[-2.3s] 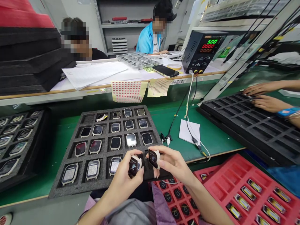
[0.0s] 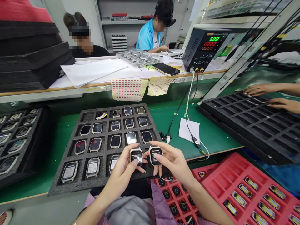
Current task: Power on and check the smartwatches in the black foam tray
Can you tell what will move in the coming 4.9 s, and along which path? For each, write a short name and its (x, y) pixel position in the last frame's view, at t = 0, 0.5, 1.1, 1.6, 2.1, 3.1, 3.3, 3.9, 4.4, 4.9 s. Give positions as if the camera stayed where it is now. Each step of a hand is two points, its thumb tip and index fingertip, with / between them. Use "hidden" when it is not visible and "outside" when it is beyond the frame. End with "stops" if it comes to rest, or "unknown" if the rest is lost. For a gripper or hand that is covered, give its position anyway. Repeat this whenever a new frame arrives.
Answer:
silver square smartwatch: (136, 157) (138, 160) (138, 159) (136, 155) (135, 157) (137, 165) (137, 164) (139, 163) (139, 162) (141, 155)
silver square smartwatch: (147, 136) (147, 136) (145, 135) (143, 128) (145, 131) (151, 137) (150, 138) (151, 138) (150, 136) (148, 133)
left hand: (137, 157)/(139, 144) (142, 159)/(143, 146) (148, 169)/(142, 145) (146, 154)/(141, 144) (144, 157)/(141, 150) (151, 162)/(142, 154) unknown
right hand: (155, 157)/(150, 140) (156, 166)/(149, 149) (144, 137)/(144, 130) (145, 127)/(139, 118) (150, 129)/(141, 122) (155, 139)/(142, 131) (156, 140)/(141, 130) (156, 141)/(141, 131) (155, 136)/(141, 127) (149, 134)/(142, 122)

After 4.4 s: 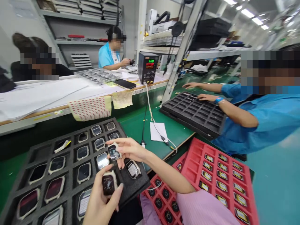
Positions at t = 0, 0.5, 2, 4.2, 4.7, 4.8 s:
silver square smartwatch: (109, 184) (109, 176) (64, 182) hidden hidden hidden
left hand: (122, 179)/(112, 166) (109, 178)/(109, 160) (79, 183)/(76, 165) unknown
right hand: (119, 150)/(106, 144) (115, 149)/(108, 138) (95, 161)/(97, 155) unknown

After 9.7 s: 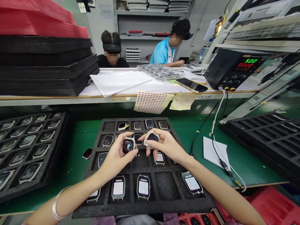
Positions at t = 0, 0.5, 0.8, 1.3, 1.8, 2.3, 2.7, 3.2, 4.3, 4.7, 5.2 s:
silver square smartwatch: (128, 146) (129, 147) (128, 149) (129, 151) (129, 152) (129, 151) (128, 150) (133, 146) (129, 144) (119, 139) (112, 136)
silver square smartwatch: (152, 139) (150, 141) (151, 143) (150, 147) (149, 147) (149, 147) (149, 149) (149, 142) (161, 176) (168, 182) (168, 182)
silver square smartwatch: (119, 158) (119, 158) (119, 158) (119, 158) (119, 158) (119, 158) (119, 158) (119, 158) (119, 158) (119, 158) (131, 140)
left hand: (137, 148)/(134, 134) (137, 148)/(136, 137) (136, 150)/(135, 141) (135, 154)/(137, 145) (135, 154)/(136, 146) (134, 154)/(136, 146) (134, 152)/(135, 144) (133, 151)/(137, 135) (133, 150)/(132, 133) (126, 142)/(123, 127) (121, 135)/(119, 122)
right hand: (146, 141)/(144, 138) (153, 141)/(144, 129) (157, 142)/(144, 132) (154, 147)/(142, 136) (153, 148)/(141, 137) (152, 148)/(141, 137) (153, 150)/(141, 138) (151, 143)/(142, 132) (167, 188)/(151, 163) (133, 168)/(126, 163) (124, 146)/(124, 143)

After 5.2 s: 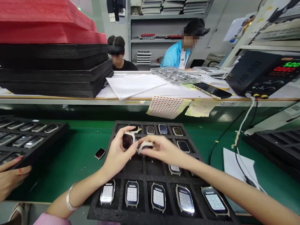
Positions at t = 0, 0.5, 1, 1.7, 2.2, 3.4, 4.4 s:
silver square smartwatch: (128, 141) (134, 138) (135, 141) (135, 143) (136, 145) (133, 144) (137, 140)
silver square smartwatch: (146, 147) (152, 135) (153, 138) (151, 139) (151, 142) (151, 144) (153, 139)
left hand: (138, 141)/(135, 128) (141, 140)/(140, 126) (142, 143)/(141, 130) (141, 144)/(141, 131) (140, 147)/(143, 136) (138, 146)/(140, 137) (136, 142)/(141, 130)
right hand: (140, 152)/(139, 149) (154, 135)/(146, 124) (157, 138)/(146, 128) (155, 138)/(145, 129) (154, 143)/(144, 133) (154, 145)/(144, 136) (155, 140)/(147, 128)

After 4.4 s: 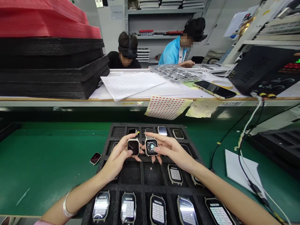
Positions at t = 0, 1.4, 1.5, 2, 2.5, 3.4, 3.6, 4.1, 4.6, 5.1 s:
silver square smartwatch: (133, 147) (104, 143) (104, 145) (115, 146) (119, 145) (123, 151) (123, 151) (122, 149) (123, 150) (122, 148)
silver square smartwatch: (151, 147) (147, 172) stops
silver square smartwatch: hidden hidden hidden (127, 154) (138, 142) (138, 149) (138, 150) (138, 149) stops
left hand: (132, 150)/(137, 135) (114, 141)/(107, 128) (115, 143)/(110, 130) (125, 147)/(122, 129) (128, 147)/(127, 131) (129, 153)/(132, 141) (129, 153)/(133, 142) (128, 152)/(131, 140) (129, 153)/(132, 140) (130, 151)/(129, 133)

